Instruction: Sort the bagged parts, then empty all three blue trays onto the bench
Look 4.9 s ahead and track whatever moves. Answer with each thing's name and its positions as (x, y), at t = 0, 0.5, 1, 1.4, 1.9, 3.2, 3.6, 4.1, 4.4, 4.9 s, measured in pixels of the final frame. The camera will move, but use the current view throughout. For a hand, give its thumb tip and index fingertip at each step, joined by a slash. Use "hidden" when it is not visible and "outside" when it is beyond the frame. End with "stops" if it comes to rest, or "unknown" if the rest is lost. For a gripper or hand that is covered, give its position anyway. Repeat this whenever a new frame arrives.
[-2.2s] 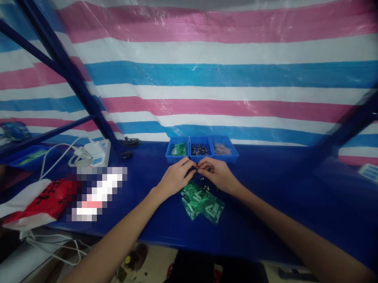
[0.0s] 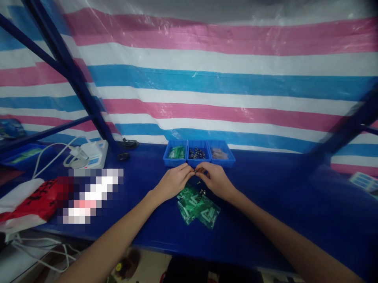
right hand: (198, 173)/(196, 173) (203, 160)/(202, 155) (199, 183)/(196, 185) (201, 173)/(197, 175) (197, 172)/(193, 173) (197, 171)/(193, 172) (196, 173)/(192, 173) (196, 170)/(198, 179) (196, 171)/(198, 179) (196, 171)/(200, 183)

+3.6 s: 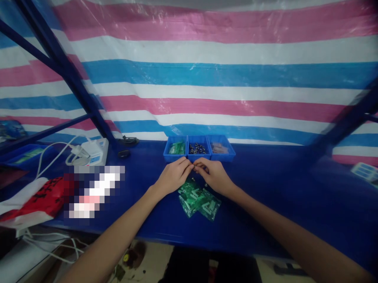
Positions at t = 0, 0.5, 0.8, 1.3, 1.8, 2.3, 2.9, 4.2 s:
left hand: (192, 166)/(191, 171) (194, 168)/(193, 171) (195, 172)/(194, 169) (194, 171)/(192, 175) (195, 170)/(194, 170) (194, 167)/(195, 166) (194, 167)/(196, 165) (185, 187)/(188, 176)
right hand: (196, 167)/(193, 168) (197, 165)/(198, 174) (196, 166)/(199, 174) (196, 166)/(200, 178) (196, 166)/(197, 173) (195, 168)/(196, 173) (199, 165)/(195, 165) (191, 185)/(191, 178)

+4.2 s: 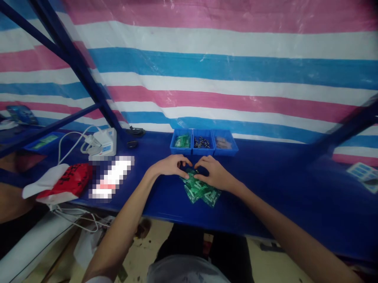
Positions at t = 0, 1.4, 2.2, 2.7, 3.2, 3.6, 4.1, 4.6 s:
green bag of parts: (191, 175) (185, 169) (194, 161) (197, 158) (200, 161) (197, 155) stops
left hand: (190, 178)/(192, 168) (187, 170)/(189, 164) (190, 151)/(191, 153) (196, 165)/(198, 151) (202, 169)/(200, 159) (192, 157)/(195, 149) (193, 160)/(198, 153) (194, 157)/(197, 154)
right hand: (195, 176)/(195, 170) (201, 167)/(198, 170) (200, 162)/(201, 163) (203, 156)/(209, 163) (202, 159)/(207, 166) (205, 155)/(203, 157) (207, 158)/(204, 153) (202, 157)/(203, 159)

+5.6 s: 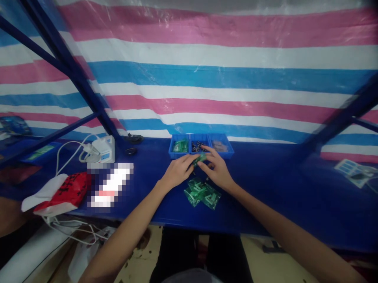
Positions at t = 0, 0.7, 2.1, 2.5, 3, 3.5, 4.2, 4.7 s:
green bag of parts: (200, 159) (197, 159) (181, 146) stops
left hand: (193, 165)/(201, 155) (196, 164)/(198, 157) (182, 152)/(181, 148) (184, 155)/(183, 149) (184, 155)/(185, 149) (188, 157)/(189, 152) (199, 170)/(194, 168) (198, 168)/(193, 168)
right hand: (200, 163)/(198, 163) (203, 162)/(201, 153) (197, 173)/(191, 170) (197, 173)/(191, 176) (197, 173)/(195, 175) (200, 166)/(198, 169) (198, 166)/(198, 166) (200, 165)/(197, 166)

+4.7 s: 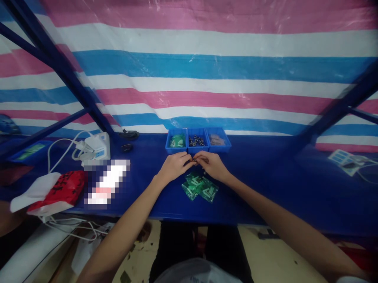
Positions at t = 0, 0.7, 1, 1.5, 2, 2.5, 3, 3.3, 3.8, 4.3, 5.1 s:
left hand: (195, 163)/(190, 163) (194, 160)/(193, 158) (192, 158)/(193, 158) (193, 159)/(193, 158) (192, 161)/(193, 158) (192, 160)/(194, 156) (194, 160)/(194, 160) (193, 160)/(195, 155) (193, 159)/(194, 157) (193, 159)/(195, 154) (194, 160)/(193, 162)

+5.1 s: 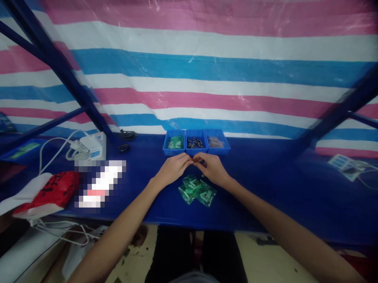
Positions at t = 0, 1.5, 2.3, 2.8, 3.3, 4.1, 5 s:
green bag of parts: (191, 184) (189, 169) (189, 161) (192, 160) (193, 160) (194, 153) (175, 141)
left hand: (192, 162)/(191, 164) (189, 158)/(186, 158) (184, 162)/(189, 158) (185, 163)/(193, 151) (189, 160)/(191, 157) (192, 166)/(195, 152) (180, 150)/(179, 143)
right hand: (195, 163)/(192, 163) (198, 163)/(190, 154) (193, 161)/(197, 163) (195, 157)/(199, 155) (197, 156)/(195, 158) (196, 154)/(198, 160) (195, 159)/(193, 159)

